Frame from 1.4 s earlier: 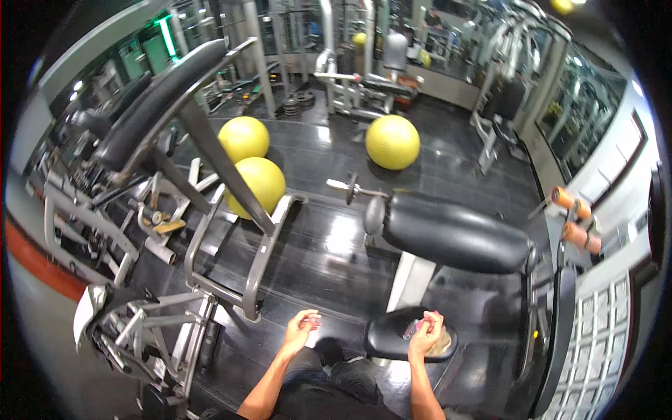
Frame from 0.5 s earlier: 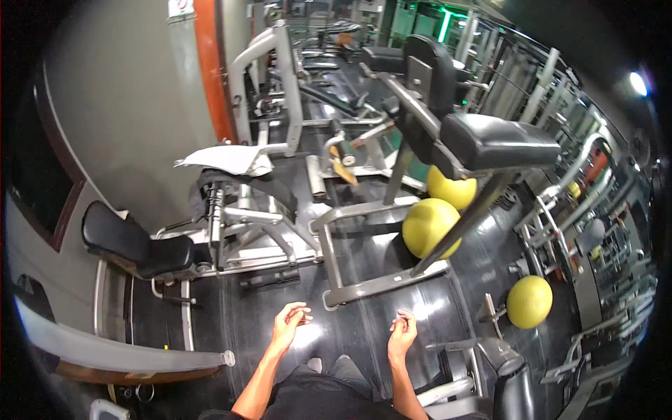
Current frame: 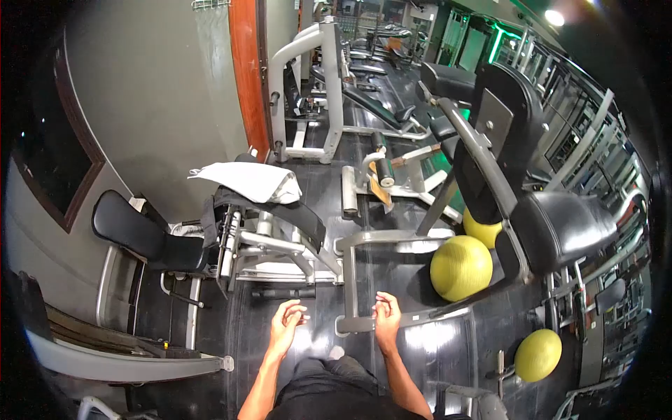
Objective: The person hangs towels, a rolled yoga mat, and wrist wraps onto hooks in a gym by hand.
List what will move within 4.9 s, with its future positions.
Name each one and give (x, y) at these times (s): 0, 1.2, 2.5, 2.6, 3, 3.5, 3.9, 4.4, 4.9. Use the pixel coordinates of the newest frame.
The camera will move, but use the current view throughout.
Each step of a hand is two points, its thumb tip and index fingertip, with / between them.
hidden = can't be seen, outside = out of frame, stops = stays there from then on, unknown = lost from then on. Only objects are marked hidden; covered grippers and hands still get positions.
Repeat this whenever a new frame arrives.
left hand: (299, 313)/(300, 303) (261, 171)/(255, 166) (242, 170)/(226, 177) (242, 170)/(226, 177) (242, 173)/(226, 176) (243, 176)/(226, 177) (234, 173)/(223, 178) (238, 169)/(234, 169) (249, 168)/(248, 171)
right hand: (379, 303)/(379, 294) (326, 172)/(324, 169) (237, 163)/(225, 160) (237, 163)/(224, 161) stops

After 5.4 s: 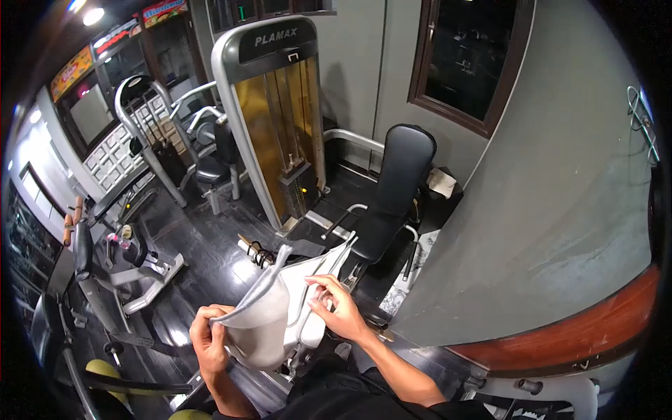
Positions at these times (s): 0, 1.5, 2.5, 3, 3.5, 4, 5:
white towel with grey trim: (257, 320) (513, 348) (549, 291) (555, 276) (539, 228) (535, 219) (532, 240)
left hand: (220, 319)/(225, 319) (526, 342)/(518, 321) (543, 251)/(534, 236) (644, 195)/(637, 189) (635, 127)/(628, 123) (623, 144)/(614, 136) (395, 392)/(397, 385)
right hand: (311, 304)/(306, 279) (612, 329)/(603, 326) unknown

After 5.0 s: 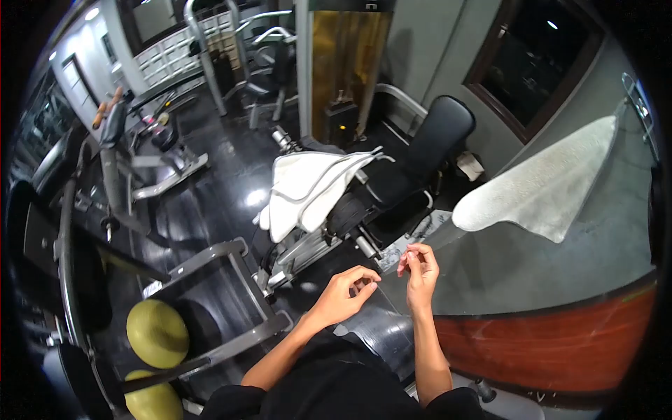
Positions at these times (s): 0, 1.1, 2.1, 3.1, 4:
left hand: (374, 285)/(377, 278) (191, 251)/(192, 245) (175, 218)/(179, 215) (161, 178)/(164, 177) (181, 164)/(183, 164)
right hand: (410, 253)/(406, 248) (282, 213)/(280, 205) (247, 184)/(241, 183) (219, 158)/(218, 158) (235, 158)/(238, 158)

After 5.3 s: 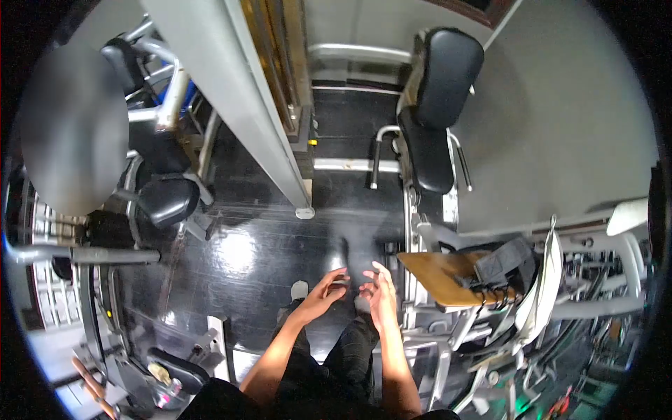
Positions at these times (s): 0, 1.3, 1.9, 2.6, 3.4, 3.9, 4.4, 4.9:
rolled black yoga mat: (393, 268) (393, 268) (359, 280) (336, 275) (346, 296) (374, 300) (454, 391) (492, 407)
left hand: (341, 289)/(344, 269) (355, 272)/(356, 270) (351, 276)/(352, 274) (331, 286)/(325, 281) (342, 301)/(333, 286) (375, 339)/(370, 293) outside/(470, 392) outside/(514, 407)
right hand: (382, 273)/(374, 263) (391, 281)/(396, 279) (358, 291)/(374, 283) (332, 283)/(334, 283) (352, 315)/(353, 301) (364, 369)/(386, 331) outside outside

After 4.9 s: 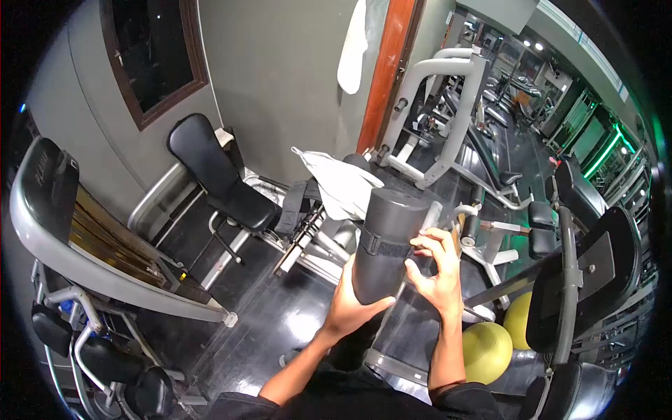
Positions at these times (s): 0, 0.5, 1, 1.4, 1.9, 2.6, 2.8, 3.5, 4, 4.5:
rolled black yoga mat: (378, 273) (408, 242) (428, 184) (429, 163) (429, 150) (416, 120) (417, 117) (414, 105) (412, 104) (414, 97)
left hand: (392, 303)/(365, 255) (419, 268)/(395, 228) (436, 205)/(413, 171) (441, 183)/(414, 155) (430, 159)/(412, 133) (410, 117)/(398, 108) (414, 114)/(401, 104) (404, 99)/(402, 100) (404, 99)/(396, 93) (406, 92)/(393, 84)
right hand: (409, 263)/(416, 241) (432, 230)/(438, 213) (448, 168)/(452, 156) (441, 153)/(449, 132) (435, 141)/(443, 126) (419, 110)/(409, 101) (419, 109)/(407, 100) (416, 100)/(402, 94) (414, 93)/(402, 90) (415, 89)/(407, 83)

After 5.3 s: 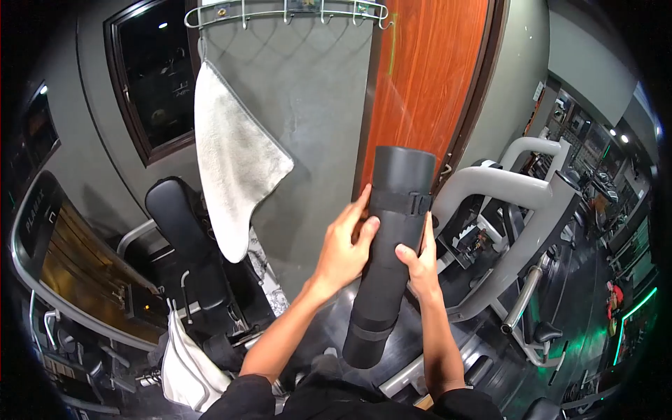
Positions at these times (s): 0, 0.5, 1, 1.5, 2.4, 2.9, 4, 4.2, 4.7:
rolled black yoga mat: (390, 252) (424, 132) (412, 85) (419, 87) (401, 93) (394, 109) stops
left hand: (375, 220)/(367, 187) (411, 112)/(400, 83) (405, 61)/(388, 34) (402, 66)/(385, 40) (381, 79)/(375, 59) (326, 155)/(320, 140) (228, 393)/(223, 388) (207, 386)/(200, 382) (172, 376)/(169, 377)
right hand: (396, 247)/(422, 200) (423, 99)/(465, 77) (403, 39)/(446, 25) (399, 45)/(442, 24) (385, 66)/(438, 47) (395, 130)/(390, 124) (213, 337)/(209, 338) (197, 352)/(190, 347) (195, 365)/(184, 355)

